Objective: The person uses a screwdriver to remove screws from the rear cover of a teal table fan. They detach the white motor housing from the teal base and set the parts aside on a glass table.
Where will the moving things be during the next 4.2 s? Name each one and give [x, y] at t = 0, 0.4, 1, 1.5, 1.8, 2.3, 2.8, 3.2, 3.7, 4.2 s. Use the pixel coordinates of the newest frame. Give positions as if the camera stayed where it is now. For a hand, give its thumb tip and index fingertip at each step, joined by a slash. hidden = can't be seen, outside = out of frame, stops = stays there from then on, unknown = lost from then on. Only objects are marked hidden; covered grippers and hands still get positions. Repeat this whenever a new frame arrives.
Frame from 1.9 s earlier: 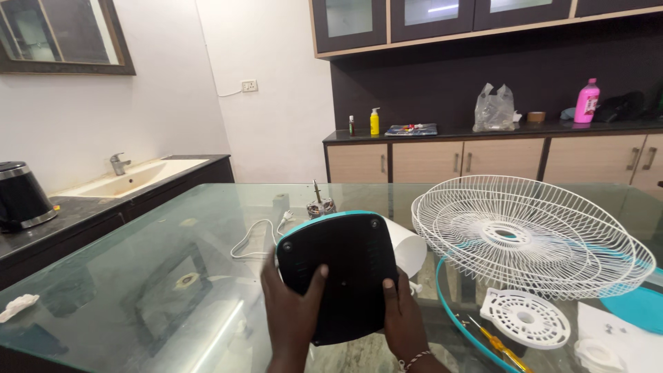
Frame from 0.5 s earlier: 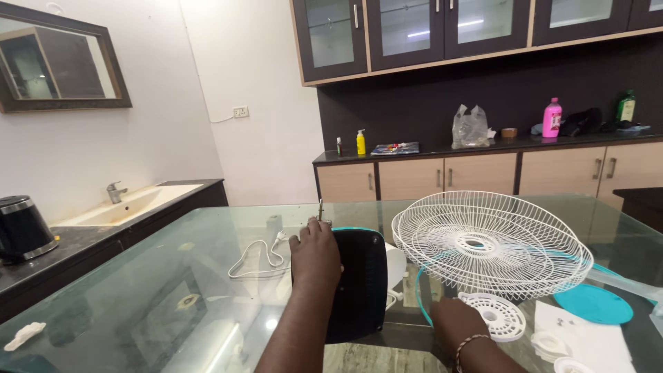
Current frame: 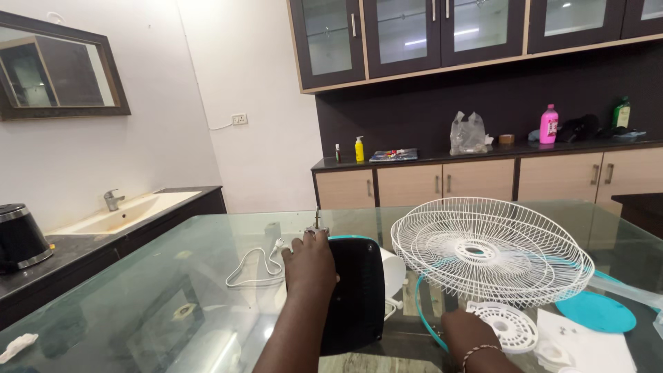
yellow-handled screwdriver: hidden hidden [398, 277] [381, 268] [388, 279] [391, 275] [376, 258] [384, 268] [394, 280] [378, 262]
left hand: [333, 278]/[320, 235] [360, 276]/[326, 241] [362, 273]/[346, 242] [368, 262]/[351, 238] stops
right hand: [450, 332]/[451, 330] [447, 328]/[446, 319] [389, 276]/[390, 262] [380, 270]/[377, 259] [379, 268]/[376, 258] [383, 262]/[377, 262] [379, 264]/[372, 259] [382, 264]/[377, 255] [379, 263]/[372, 269] [383, 266]/[388, 266]

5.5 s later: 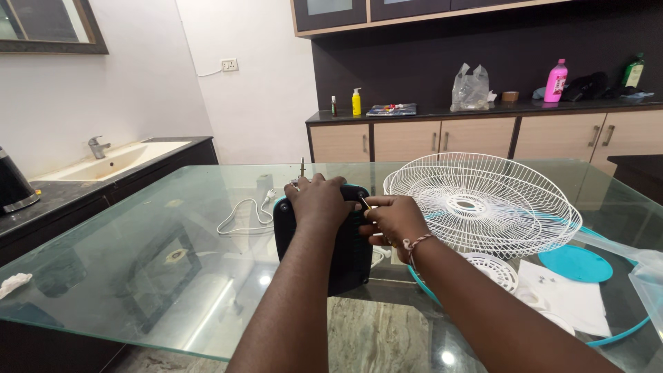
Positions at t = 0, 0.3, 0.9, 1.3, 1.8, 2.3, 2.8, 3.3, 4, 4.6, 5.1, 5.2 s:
yellow-handled screwdriver: [371, 210] [371, 211] [370, 212] [371, 209] [380, 225] [374, 216] [368, 207] [379, 232] [385, 205] [376, 191] [362, 190] [365, 190]
left hand: [357, 209]/[340, 185] [359, 210]/[341, 184] [356, 208]/[340, 183] [357, 210]/[341, 183] [357, 208]/[340, 183] [357, 210]/[340, 183] [357, 210]/[340, 185] [356, 209]/[340, 184] [355, 208]/[340, 183] [349, 206]/[340, 181] [341, 202]/[341, 183] [342, 203]/[341, 182]
right hand: [368, 213]/[363, 200] [375, 214]/[369, 206] [359, 210]/[358, 200] [368, 222]/[365, 199] [368, 207]/[367, 209] [374, 216]/[368, 204] [367, 208]/[362, 208] [366, 211]/[364, 211] [359, 202]/[370, 214] [353, 195]/[366, 201] [352, 200]/[367, 192] [351, 199]/[368, 194]

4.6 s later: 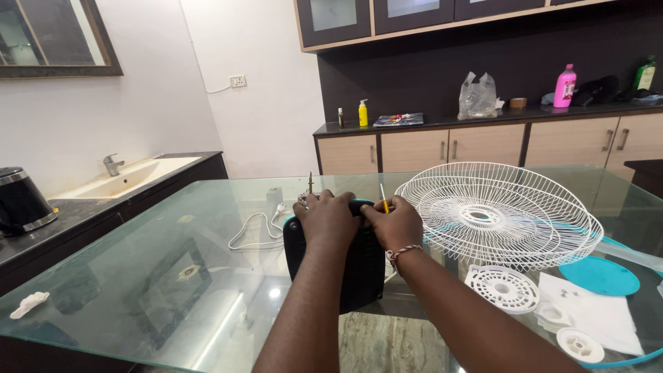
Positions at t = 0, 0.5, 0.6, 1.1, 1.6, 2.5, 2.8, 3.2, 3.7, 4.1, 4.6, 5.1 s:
yellow-handled screwdriver: [385, 205] [371, 205] [374, 204] [379, 207] [375, 205] [408, 266] [420, 285] [420, 286] [415, 292] [457, 281] [449, 251] [353, 214]
left hand: [358, 221]/[349, 196] [350, 217]/[349, 198] [351, 218]/[350, 196] [355, 220]/[350, 197] [350, 216]/[350, 197] [371, 225]/[350, 198] [370, 226]/[349, 199] [369, 225]/[349, 197] [368, 224]/[350, 199] [369, 225]/[350, 197] [368, 225]/[347, 199] [343, 222]/[341, 201]
right hand: [362, 209]/[375, 215] [361, 214]/[377, 206] [361, 214]/[377, 209] [363, 211]/[378, 207] [363, 213]/[377, 207] [395, 275]/[403, 272] [407, 291]/[413, 290] [410, 292]/[416, 294] [411, 301]/[419, 297] [450, 295]/[458, 294] [445, 258]/[457, 276] [345, 201]/[354, 193]

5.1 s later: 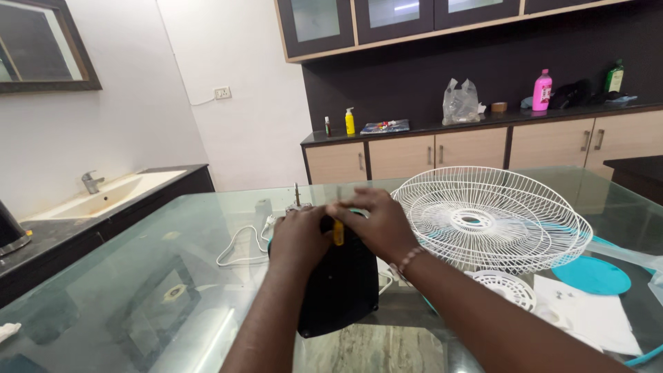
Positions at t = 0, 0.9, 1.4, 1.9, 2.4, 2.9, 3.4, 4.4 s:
teal table fan body with black base plate: [334, 271] [335, 264] [330, 265] [321, 264] [307, 240] [317, 208] [312, 229] [312, 277]
yellow-handled screwdriver: [339, 228] [329, 239] [305, 315] [266, 349] [267, 314] [231, 233] [231, 246] [232, 251]
left hand: [330, 236]/[327, 215] [334, 252]/[315, 247] [311, 320]/[299, 308] [274, 337]/[275, 340] [257, 295]/[260, 277] [244, 229]/[250, 216] [243, 240]/[244, 230] [233, 253]/[228, 240]
right hand: [330, 215]/[339, 206] [316, 224]/[329, 223] [308, 238]/[332, 205] [296, 234]/[324, 210] [299, 189]/[335, 183] [350, 163]/[374, 180] [348, 189]/[362, 198] [279, 243]/[277, 219]

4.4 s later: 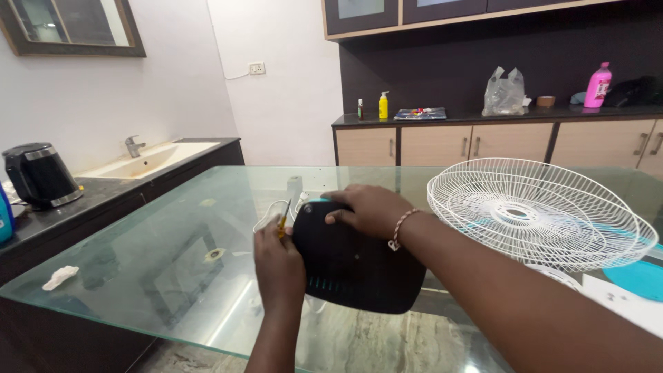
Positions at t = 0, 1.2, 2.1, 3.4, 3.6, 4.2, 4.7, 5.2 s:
teal table fan body with black base plate: [358, 256] [354, 254] [357, 242] [358, 247] stops
yellow-handled screwdriver: [282, 223] [298, 217] [311, 190] [307, 198] [309, 197] [315, 197] [315, 190] [313, 192]
left hand: [284, 225]/[278, 212] [296, 227]/[292, 227] [300, 216]/[300, 197] [302, 204]/[294, 206] [304, 205]/[307, 209] [319, 204]/[296, 196] [298, 197]/[301, 204] [306, 199]/[303, 188]
right hand: [329, 219]/[325, 196] [324, 211]/[322, 188] [332, 194]/[331, 173] [332, 201]/[332, 179] stops

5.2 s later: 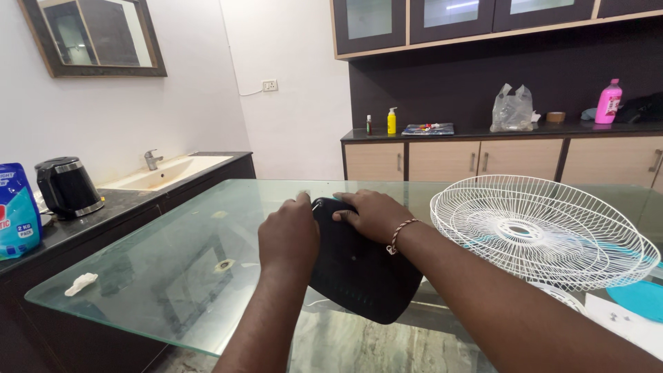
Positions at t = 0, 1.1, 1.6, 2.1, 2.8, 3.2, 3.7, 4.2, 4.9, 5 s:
teal table fan body with black base plate: [358, 261] [359, 263] [357, 264] [356, 266] [355, 265] [356, 265] [355, 268] [358, 270] [356, 279] [357, 280]
yellow-handled screwdriver: [315, 207] [318, 206] hidden hidden hidden hidden [311, 216] [323, 212] [308, 222] [304, 224]
left hand: [308, 213]/[305, 203] [301, 222]/[302, 225] [306, 218]/[305, 209] [299, 226]/[301, 223] [299, 230]/[303, 224] [302, 227]/[306, 232] [302, 225]/[302, 232] [324, 225]/[317, 221] [317, 229]/[303, 234] [316, 229]/[301, 233]
right hand: [336, 216]/[337, 195] [335, 219]/[335, 197] [333, 220]/[332, 198] [331, 224]/[331, 202] [332, 224]/[332, 201] [334, 223]/[333, 200] [333, 226]/[331, 203] [340, 227]/[331, 206] [332, 239]/[327, 217] [330, 242]/[327, 219]

